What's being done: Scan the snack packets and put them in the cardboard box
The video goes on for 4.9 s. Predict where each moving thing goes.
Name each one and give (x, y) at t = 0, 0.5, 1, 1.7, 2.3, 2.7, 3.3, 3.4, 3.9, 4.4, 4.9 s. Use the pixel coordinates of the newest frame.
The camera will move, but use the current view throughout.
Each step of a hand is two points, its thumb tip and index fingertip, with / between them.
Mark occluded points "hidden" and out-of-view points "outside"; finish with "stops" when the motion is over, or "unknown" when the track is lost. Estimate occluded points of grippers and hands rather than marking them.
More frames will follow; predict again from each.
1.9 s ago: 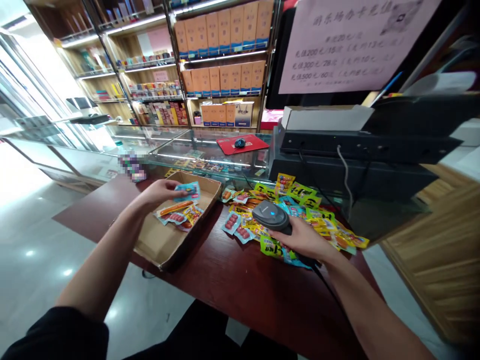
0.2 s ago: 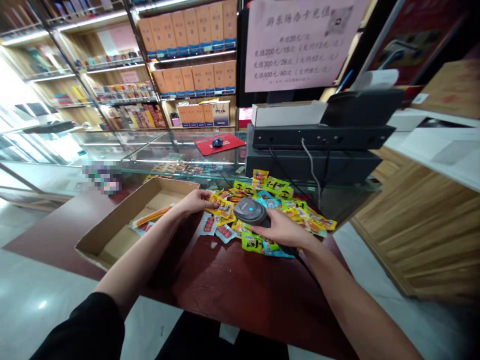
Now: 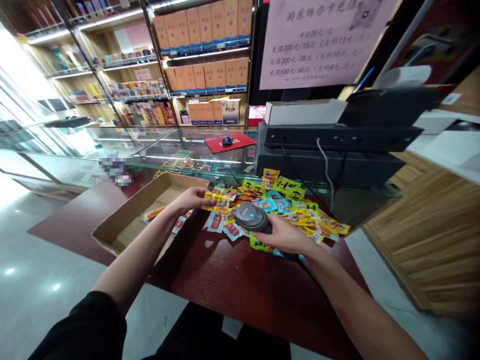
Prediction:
gray handheld barcode scanner: (253, 218) (251, 220) (253, 219) (263, 211) (261, 212) (258, 215) (251, 221) (251, 221) (250, 221) (260, 213) (265, 208)
small yellow snack packet: (217, 202) (219, 207) (191, 200) hidden hidden hidden hidden hidden hidden hidden hidden
small yellow snack packet: hidden hidden (230, 214) (230, 214) (236, 213) (230, 208) (221, 210) (221, 210) (177, 196) hidden hidden
left hand: (218, 204)/(214, 199) (217, 208)/(214, 204) (189, 200)/(186, 198) (223, 205)/(220, 202) (233, 220)/(236, 208) (230, 214)/(226, 207) (221, 209)/(214, 203) (222, 209)/(214, 203) (178, 193)/(174, 192) (220, 200)/(214, 196) (235, 204)/(235, 196)
right hand: (251, 234)/(247, 221) (251, 235)/(245, 225) (251, 235)/(247, 221) (259, 227)/(255, 213) (260, 226)/(256, 215) (256, 230)/(253, 219) (250, 236)/(246, 225) (249, 236)/(245, 224) (247, 237)/(244, 225) (257, 229)/(252, 216) (263, 222)/(260, 211)

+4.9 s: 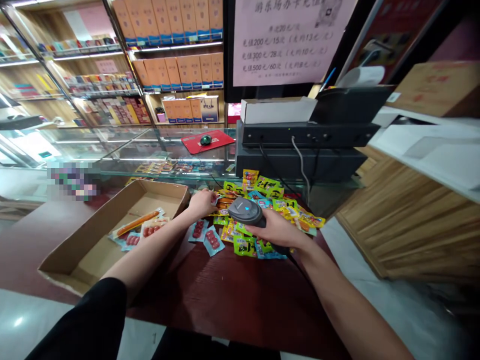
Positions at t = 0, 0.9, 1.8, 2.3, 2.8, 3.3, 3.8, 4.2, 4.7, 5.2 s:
gray handheld barcode scanner: (247, 212) (237, 223) (233, 227) (232, 226) (225, 237) (258, 206) (278, 224) (242, 262) (230, 259) (231, 246)
light blue snack packet: (214, 199) (206, 208) (206, 215) (196, 205) hidden hidden hidden hidden hidden hidden
light blue snack packet: hidden (248, 208) (248, 208) (248, 208) (248, 208) (245, 207) (242, 206) (212, 216) (214, 221) (216, 216)
left hand: (217, 208)/(216, 199) (208, 215)/(208, 210) (208, 216)/(202, 208) (198, 208)/(190, 200) (130, 211)/(129, 212) (231, 209)/(225, 207) (242, 216)/(238, 210) (214, 222)/(206, 219) (214, 224)/(207, 217) (212, 220)/(206, 214)
right hand: (245, 228)/(242, 215) (235, 241)/(232, 226) (232, 243)/(228, 230) (231, 245)/(231, 234) (225, 256)/(224, 245) (253, 223)/(254, 216) (269, 241)/(275, 238) (229, 282)/(238, 278) (221, 277)/(227, 274) (225, 264)/(228, 256)

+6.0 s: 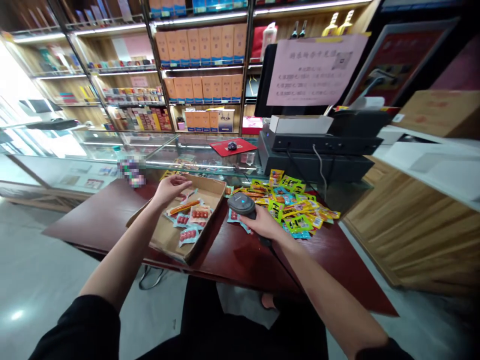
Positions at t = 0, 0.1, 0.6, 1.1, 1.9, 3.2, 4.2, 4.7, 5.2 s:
gray handheld barcode scanner: (242, 205) (239, 207) (293, 214) (303, 219) (266, 216) (255, 211) (316, 225) (274, 223) (267, 221)
lime green snack packet: hidden hidden (263, 205) (273, 202) (244, 201) hidden (192, 213) stops
long yellow snack stick packets: hidden hidden hidden hidden hidden hidden (278, 207) (228, 204) (226, 204)
left hand: (195, 183)/(190, 182) (196, 187)/(191, 186) (267, 207)/(265, 202) (268, 216)/(271, 209) (243, 200)/(234, 196) (217, 191)/(213, 190) (276, 212)/(272, 207) (223, 202)/(223, 200) (218, 202)/(219, 199)
right hand: (239, 218)/(239, 215) (237, 219)/(238, 215) (287, 225)/(290, 221) (299, 232)/(302, 228) (264, 228)/(265, 224) (254, 223)/(254, 218) (310, 236)/(312, 233) (276, 236)/(271, 226) (269, 235)/(263, 224)

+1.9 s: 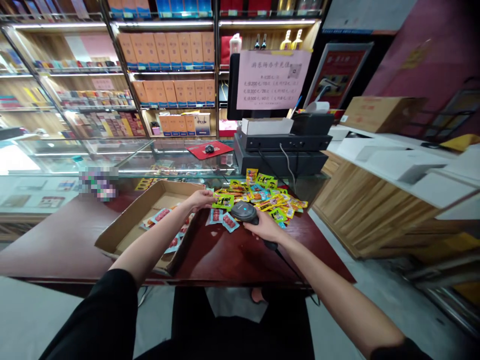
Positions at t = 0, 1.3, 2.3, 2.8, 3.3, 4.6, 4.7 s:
gray handheld barcode scanner: (245, 213) (235, 209) (288, 215) (252, 218) (246, 218) (295, 225) (307, 229)
lime green snack packet: (223, 201) hidden (170, 220) stops
long yellow snack stick packets: hidden hidden (257, 203) (209, 206) (207, 206) (171, 216) (171, 216)
left hand: (222, 200)/(214, 197) (195, 195)/(192, 194) (255, 208)/(251, 204) (203, 205)/(203, 202) (197, 206)/(199, 202) (259, 211)/(253, 211) (270, 217)/(264, 215)
right hand: (244, 225)/(245, 221) (234, 222)/(234, 217) (284, 226)/(286, 224) (255, 231)/(250, 222) (248, 231)/(243, 221) (296, 238)/(291, 231) (309, 244)/(304, 235)

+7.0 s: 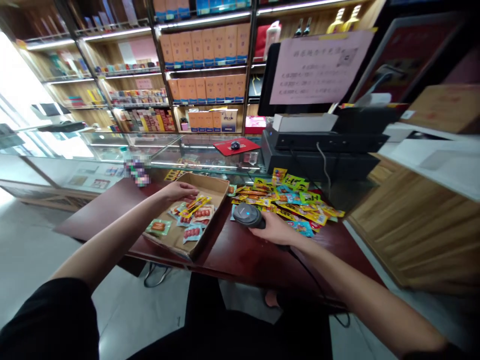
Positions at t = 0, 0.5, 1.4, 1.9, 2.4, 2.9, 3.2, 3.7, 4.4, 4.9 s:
gray handheld barcode scanner: (249, 216) (330, 235) (333, 245) (261, 211) (246, 203) (263, 199) (275, 197) (295, 198) (258, 206) (246, 204)
light blue snack packet: (301, 229) (301, 229) (297, 215) (239, 189) (232, 184) (202, 183) (174, 200) stops
lime green snack packet: hidden hidden hidden hidden hidden (266, 225) (266, 225) (274, 225) (231, 188) (228, 190)
left hand: (200, 193)/(197, 192) (292, 217)/(285, 215) (298, 224)/(287, 214) (241, 190)/(235, 186) (233, 184)/(228, 180) (206, 181)/(200, 179) (212, 185)/(208, 182) (272, 232)/(273, 221) (229, 187)/(226, 186) (226, 188)/(222, 189)
right hand: (252, 229)/(249, 221) (330, 251)/(323, 238) (331, 260)/(327, 250) (255, 223)/(255, 221) (242, 213)/(242, 211) (255, 207)/(257, 206) (268, 207)/(271, 203) (288, 207)/(290, 210) (253, 216)/(252, 210) (242, 215)/(241, 207)

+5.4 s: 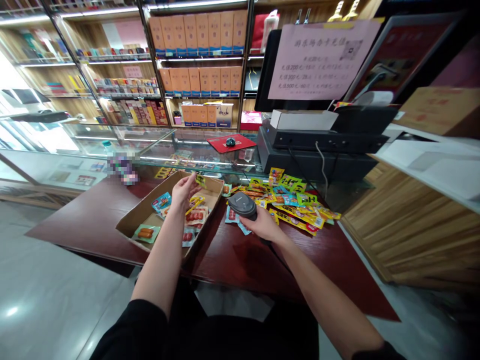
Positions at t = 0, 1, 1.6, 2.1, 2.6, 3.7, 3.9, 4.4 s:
gray handheld barcode scanner: (243, 206) (257, 203) (253, 201) (249, 201) (249, 203) (243, 200) (247, 198) (264, 202)
lime green snack packet: (201, 181) (191, 192) stops
light blue snack packet: (232, 215) (234, 215) (225, 186) (227, 195) (226, 191) (170, 207) stops
left hand: (196, 174)/(194, 179) (232, 221)/(237, 219) (225, 186)/(221, 181) (232, 193)/(232, 185) (228, 189)/(225, 188) (177, 178)/(172, 175) (198, 184)/(193, 180) (254, 237)/(249, 221)
right hand: (238, 217)/(238, 209) (253, 214)/(253, 209) (248, 213)/(249, 206) (245, 212)/(244, 205) (245, 214)/(245, 211) (240, 212)/(240, 206) (242, 211)/(242, 208) (260, 212)/(260, 208)

